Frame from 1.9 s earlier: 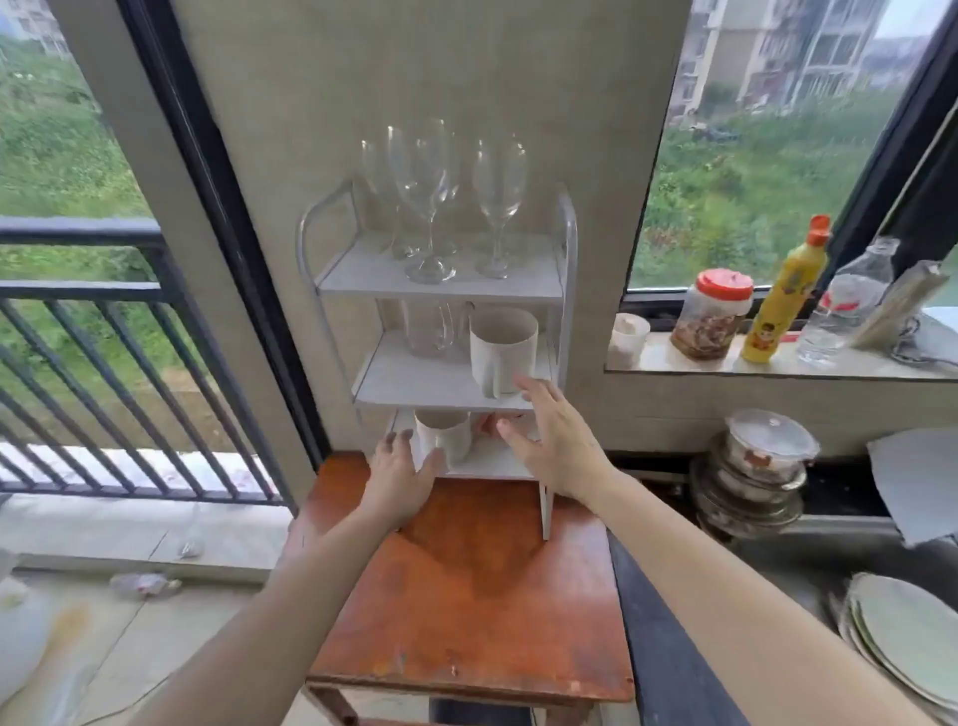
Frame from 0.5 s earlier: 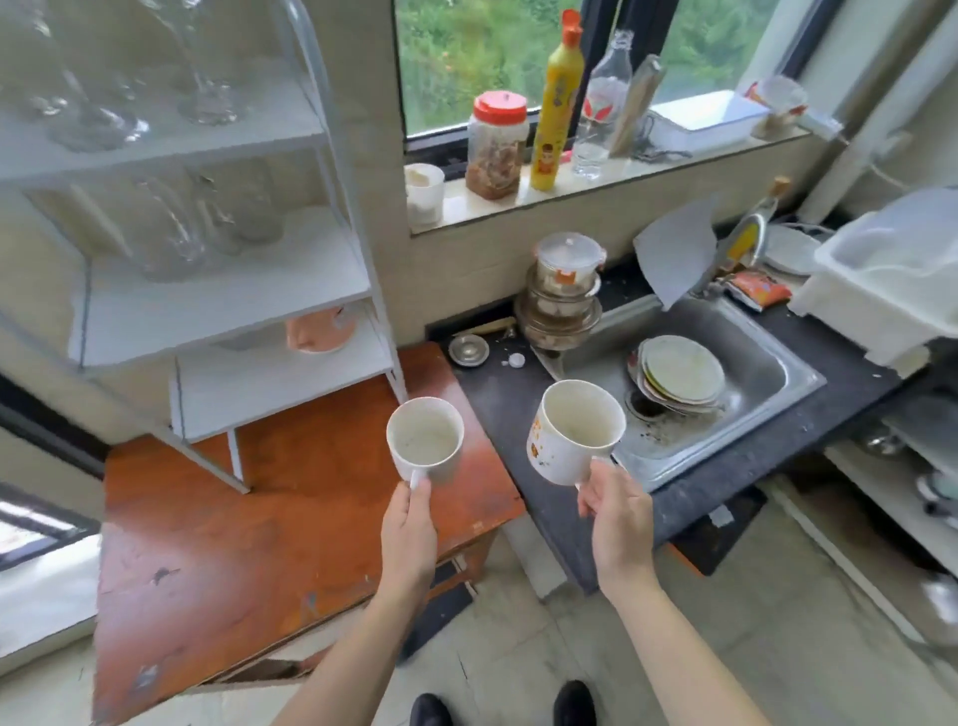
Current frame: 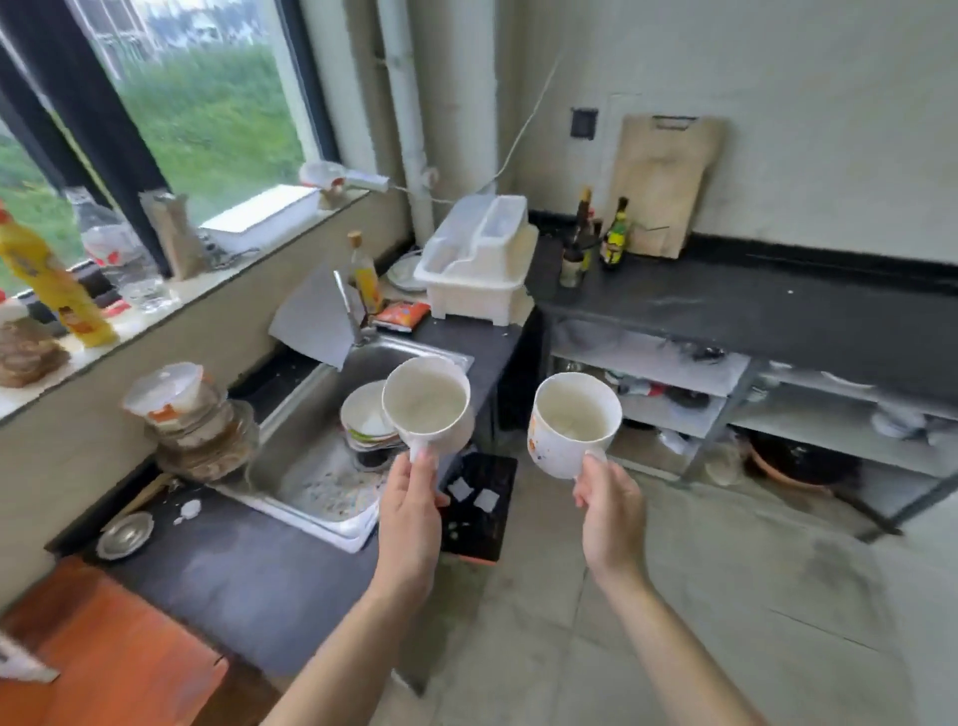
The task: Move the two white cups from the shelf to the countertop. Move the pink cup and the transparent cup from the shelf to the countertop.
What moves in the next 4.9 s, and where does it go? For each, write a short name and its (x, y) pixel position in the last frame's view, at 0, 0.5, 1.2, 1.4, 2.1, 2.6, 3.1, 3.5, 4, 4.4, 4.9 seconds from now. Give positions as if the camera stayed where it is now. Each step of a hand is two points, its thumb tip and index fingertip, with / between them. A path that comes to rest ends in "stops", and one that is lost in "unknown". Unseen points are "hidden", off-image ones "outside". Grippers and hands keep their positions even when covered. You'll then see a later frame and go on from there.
plain white mug: (428, 406) (741, 306) (929, 207) (951, 208) (933, 250) (909, 278) (902, 279) (904, 282) (904, 282) (904, 282) hidden
white mug with orange print: (573, 424) (880, 331) outside outside outside outside outside outside outside hidden hidden
left hand: (426, 447)/(443, 472) (745, 321)/(746, 356) (930, 198)/(926, 223) (951, 201)/(953, 218) (948, 244)/outside (923, 272)/(928, 280) (916, 270)/(919, 282) (916, 260)/(900, 276) (869, 188)/(847, 186) (798, 169)/(766, 158) (650, 219)/(606, 208)
right hand: (590, 459)/(594, 498) (899, 346)/(888, 387) outside outside outside outside outside outside (932, 187)/(931, 186) (821, 165)/(812, 156) (658, 185)/(642, 166)

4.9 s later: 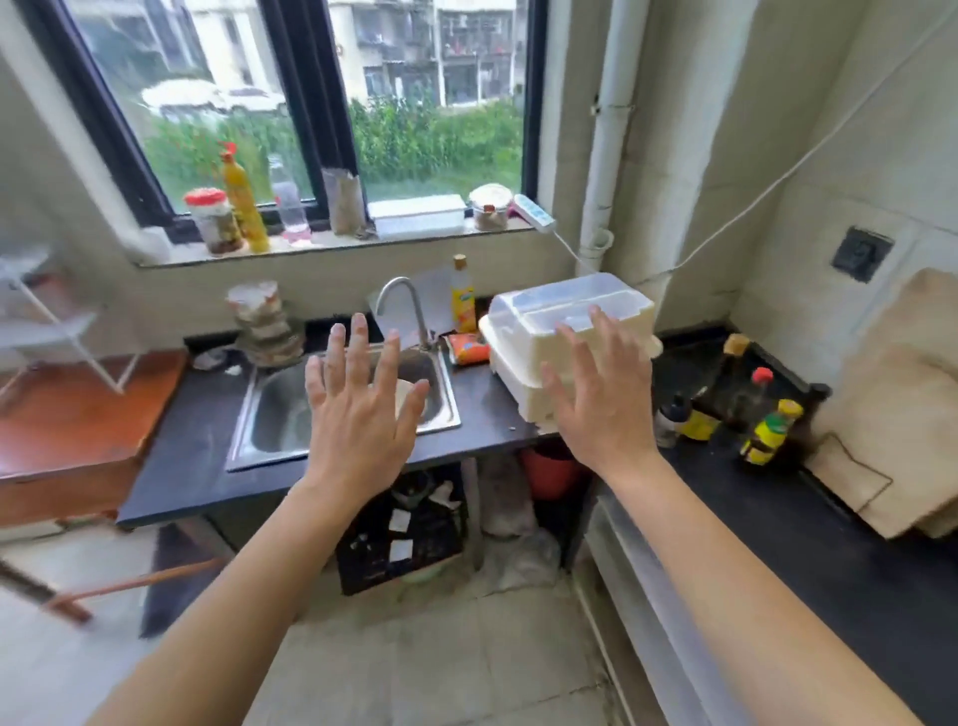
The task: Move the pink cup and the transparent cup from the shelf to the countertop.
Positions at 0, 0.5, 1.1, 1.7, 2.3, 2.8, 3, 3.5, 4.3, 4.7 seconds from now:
pink mug: hidden (34, 307) (34, 307) (34, 307) (34, 307) (34, 307) (33, 309) (6, 319) (107, 334) (270, 395)
ribbed transparent cup: hidden hidden hidden outside outside outside outside outside outside (171, 346)
left hand: (413, 385)/(385, 340) (27, 377)/outside outside outside outside outside outside outside outside (181, 372)/(160, 397)
right hand: (545, 363)/(559, 326) (153, 340)/(158, 306) outside outside outside/(5, 317) outside outside outside (62, 348)/(68, 369) (214, 424)/(219, 445)

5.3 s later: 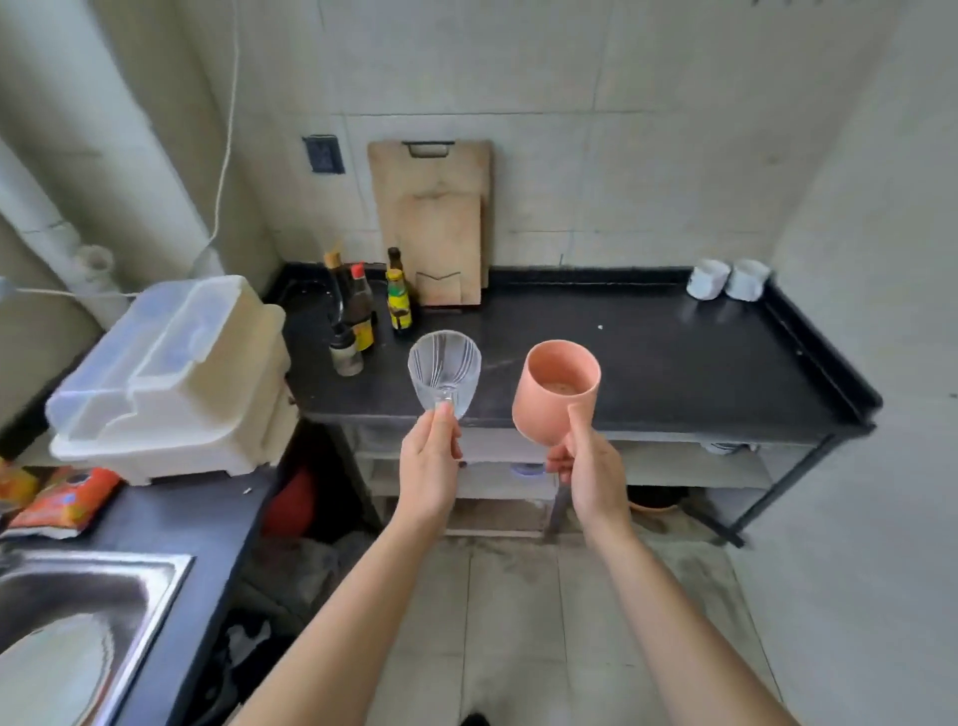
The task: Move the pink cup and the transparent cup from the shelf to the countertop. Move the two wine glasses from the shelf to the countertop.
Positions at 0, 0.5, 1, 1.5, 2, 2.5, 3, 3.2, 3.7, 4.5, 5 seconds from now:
pink mug: (557, 391) (769, 325) (794, 260) (719, 243) (684, 274) (674, 275) (676, 272) (678, 272) (678, 272) hidden hidden
ribbed transparent cup: (445, 373) (674, 283) (720, 234) (662, 228) (646, 271) (641, 269) (642, 264) (655, 252) (655, 252) hidden hidden
left hand: (448, 400)/(457, 439) (669, 299)/(672, 332) (715, 246)/(722, 271) (659, 239)/(666, 257) (645, 282)/(652, 295) (642, 280)/(650, 292) (646, 271)/(645, 286) (656, 250)/(640, 258) (614, 200)/(581, 189) outside unknown
right hand: (578, 406)/(560, 451) (788, 340)/(744, 375) (811, 266)/(776, 297) (733, 245)/(710, 271) (694, 276)/(679, 297) (682, 279)/(668, 298) (684, 275)/(680, 292) (706, 256)/(705, 264) (644, 191)/(642, 165) (257, 524)/(178, 444) unknown

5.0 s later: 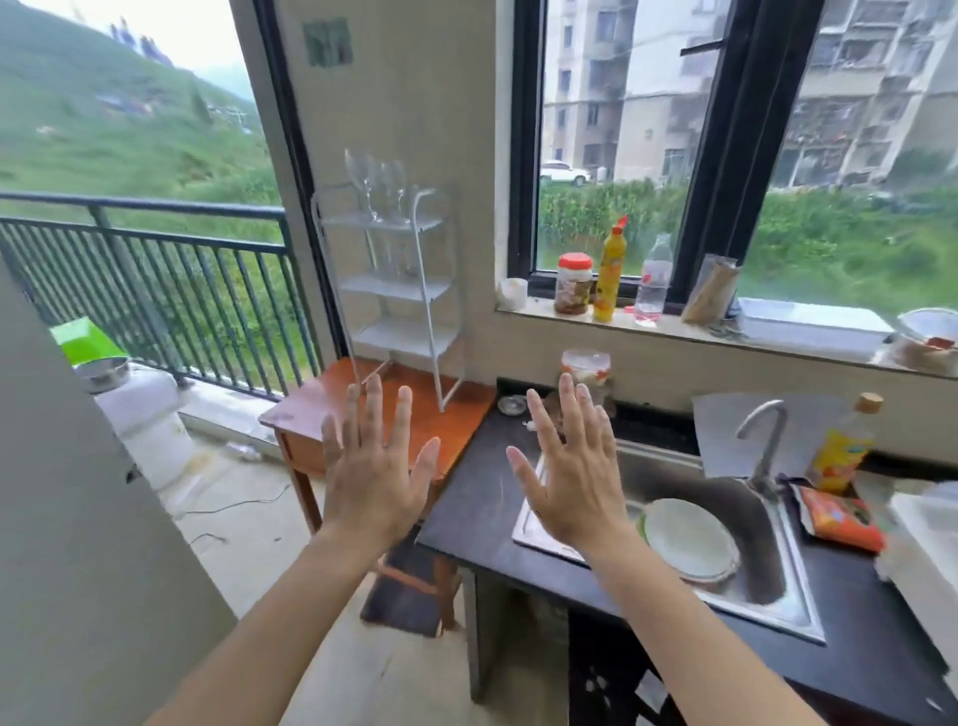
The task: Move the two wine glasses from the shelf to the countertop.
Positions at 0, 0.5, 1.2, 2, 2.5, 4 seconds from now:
large wine glass: (364, 183) (364, 183) (364, 183) (355, 178) (327, 168) hidden
wine glass: (395, 190) (395, 190) (395, 190) (397, 184) (386, 158) hidden
left hand: (431, 435)/(400, 386) (369, 253)/(342, 224) (359, 178)/(334, 150) (359, 163)/(345, 148) (327, 157)/(314, 138) unknown
right hand: (511, 445)/(531, 390) (428, 261)/(444, 224) (387, 180)/(404, 148) (382, 179)/(399, 163) (374, 152)/(395, 122) unknown

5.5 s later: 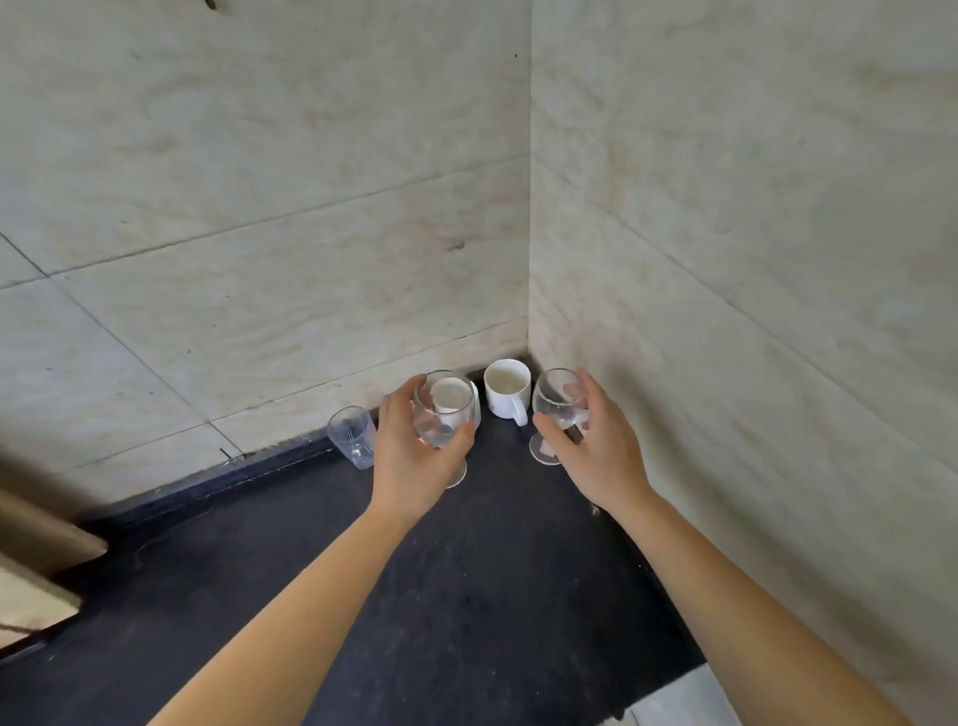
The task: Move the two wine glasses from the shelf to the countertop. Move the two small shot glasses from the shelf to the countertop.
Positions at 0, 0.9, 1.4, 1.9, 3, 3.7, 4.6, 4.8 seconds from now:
large wine glass: (445, 415) (497, 416) (496, 424) stops
wine glass: (558, 407) (542, 411) (537, 429) stops
left hand: (475, 417)/(437, 380) (510, 418)/(491, 387) (423, 326)/(403, 301) (78, 294)/outside unknown
right hand: (538, 412)/(568, 367) (530, 426)/(554, 391) (520, 340)/(537, 302) (279, 243)/(289, 165) unknown

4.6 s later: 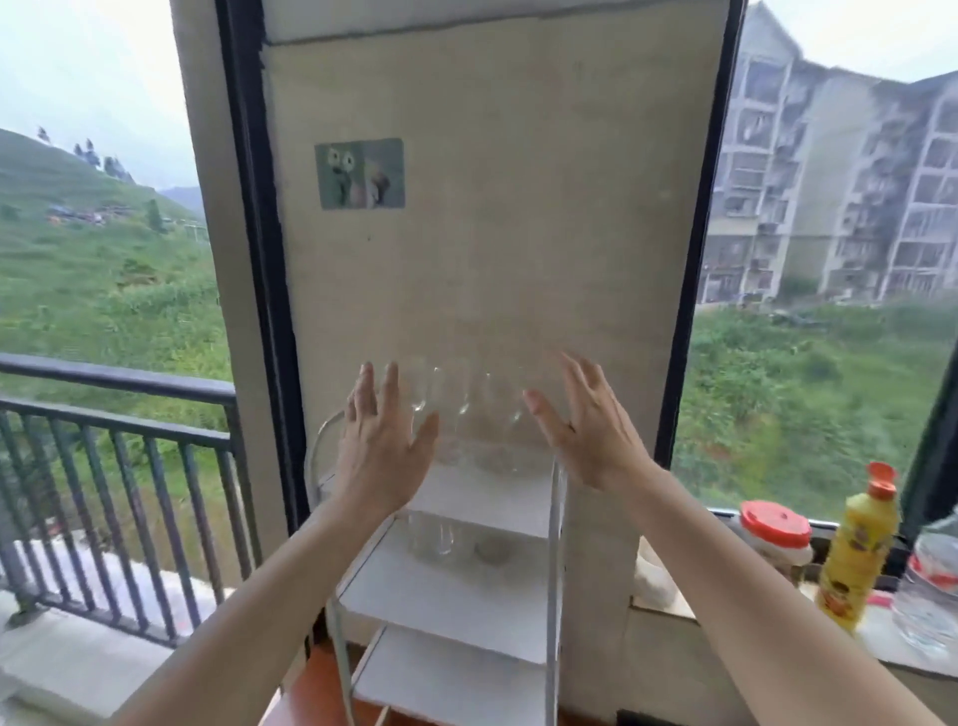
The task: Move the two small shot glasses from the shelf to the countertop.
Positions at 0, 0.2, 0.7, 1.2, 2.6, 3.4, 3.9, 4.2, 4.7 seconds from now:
small stemmed shot glass: (415, 401) (415, 401) (408, 403) (363, 408) hidden hidden hidden hidden hidden
small stemmed shot glass: (503, 415) (503, 415) (506, 415) (486, 403) hidden hidden hidden hidden hidden
left hand: (432, 407)/(389, 360) (431, 393)/(406, 354) (423, 381)/(400, 376) (371, 367)/(348, 365) unknown
right hand: (526, 389)/(548, 343) (491, 394)/(507, 351) (483, 402)/(510, 389) (466, 387)/(498, 343) unknown

